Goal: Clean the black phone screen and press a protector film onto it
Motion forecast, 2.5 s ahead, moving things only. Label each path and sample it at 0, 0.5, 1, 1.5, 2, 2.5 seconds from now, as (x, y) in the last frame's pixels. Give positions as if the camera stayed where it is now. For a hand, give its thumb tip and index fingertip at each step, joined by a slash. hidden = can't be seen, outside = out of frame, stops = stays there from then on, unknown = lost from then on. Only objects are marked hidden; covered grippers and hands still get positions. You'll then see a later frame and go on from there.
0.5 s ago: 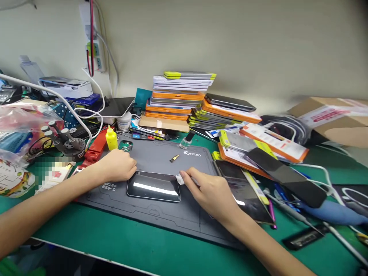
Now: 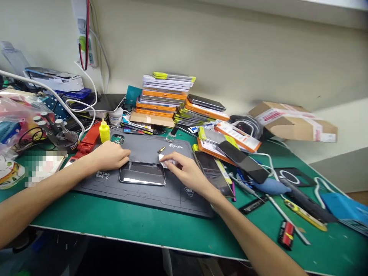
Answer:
white cleaning wipe: (164, 160) (167, 170) (163, 173) (169, 178) (166, 179) (166, 179)
left hand: (126, 156)/(121, 160) (130, 154)/(126, 154) (130, 154)/(127, 153) (130, 154)/(129, 153) (130, 155)/(129, 155) (130, 140)/(126, 155)
right hand: (165, 160)/(162, 163) (164, 170)/(160, 162) (165, 176)/(165, 179) (160, 178)/(165, 177) (158, 179)/(165, 179) (158, 175)/(165, 179)

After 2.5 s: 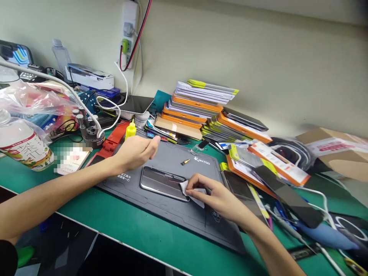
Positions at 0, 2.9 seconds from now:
white cleaning wipe: (191, 192) (178, 197)
right hand: (183, 187)/(188, 191) (181, 203)/(174, 189)

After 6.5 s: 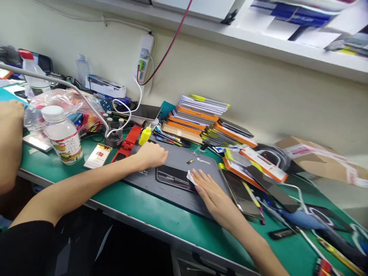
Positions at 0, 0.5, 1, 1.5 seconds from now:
white cleaning wipe: (191, 177) (179, 171) (160, 171) (195, 179)
right hand: (195, 186)/(186, 171) (181, 179)/(172, 167) (164, 185)/(154, 171) (200, 183)/(191, 176)

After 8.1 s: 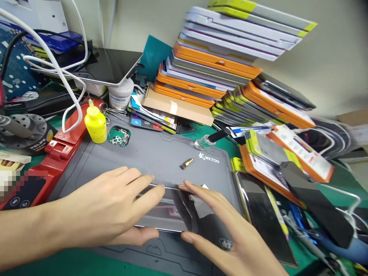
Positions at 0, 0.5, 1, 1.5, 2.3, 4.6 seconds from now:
left hand: (157, 228)/(158, 192) (150, 229)/(155, 193) (151, 232)/(158, 185) (150, 233)/(153, 187) (151, 233)/(151, 188) (151, 237)/(142, 194)
right hand: (184, 223)/(184, 185) (181, 224)/(184, 184) (181, 224)/(184, 185) (179, 225)/(181, 185) (188, 224)/(188, 183) (193, 230)/(182, 196)

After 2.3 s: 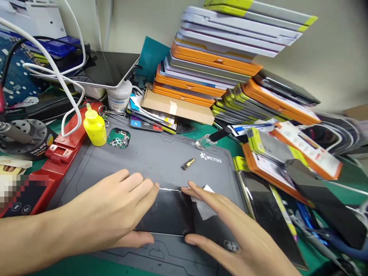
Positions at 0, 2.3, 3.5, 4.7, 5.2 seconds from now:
left hand: (153, 236)/(152, 190) (153, 240)/(143, 197) (150, 234)/(152, 189) (152, 233)/(149, 191) (150, 230)/(151, 187)
right hand: (191, 226)/(189, 185) (196, 232)/(183, 198) (192, 229)/(186, 193) (196, 231)/(189, 200) (197, 231)/(192, 199)

